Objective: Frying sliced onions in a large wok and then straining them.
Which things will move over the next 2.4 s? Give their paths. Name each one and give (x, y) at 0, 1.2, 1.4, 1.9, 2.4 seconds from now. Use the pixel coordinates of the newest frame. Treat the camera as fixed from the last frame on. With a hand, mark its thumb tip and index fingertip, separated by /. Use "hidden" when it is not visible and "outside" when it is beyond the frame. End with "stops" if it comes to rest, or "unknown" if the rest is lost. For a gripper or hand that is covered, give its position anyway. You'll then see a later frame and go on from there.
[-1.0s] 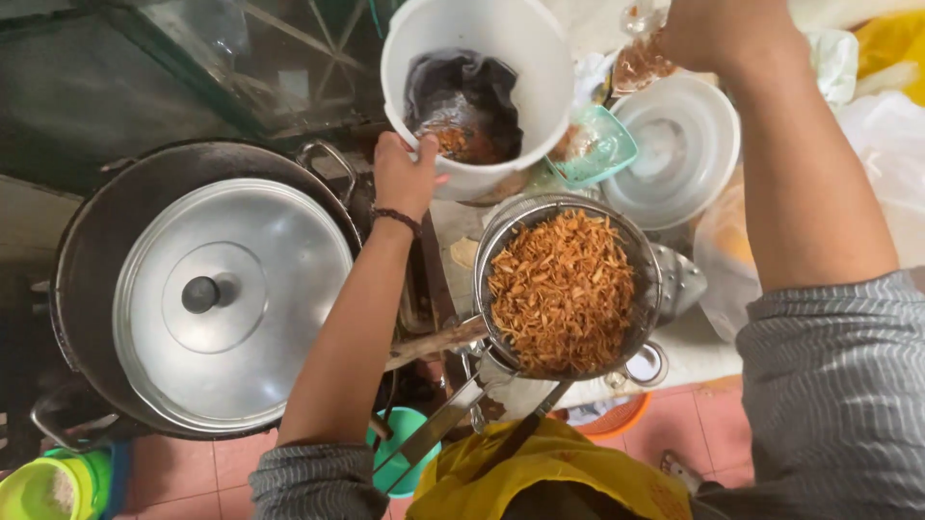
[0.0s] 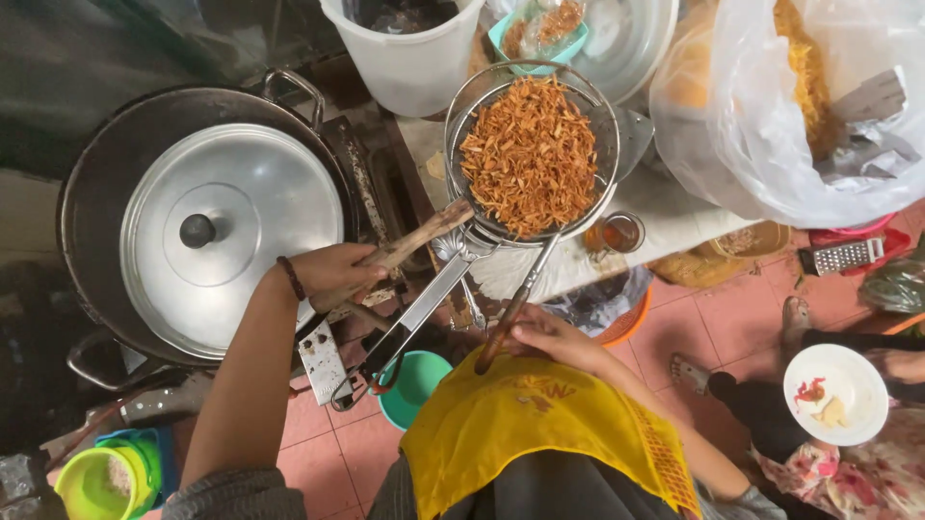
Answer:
wooden-handled strainer of fried onions: (529, 156) outside outside outside outside
slotted metal spatula with dark handle: (532, 277) (518, 40) outside outside outside
left hand: (385, 278)/(375, 288) (298, 188)/(303, 202) (262, 186)/(271, 200) (246, 202)/(255, 219) (290, 133)/(287, 158)
right hand: (512, 338)/(496, 318) (521, 166)/(530, 158) (470, 83)/(476, 64) (443, 15)/outside outside

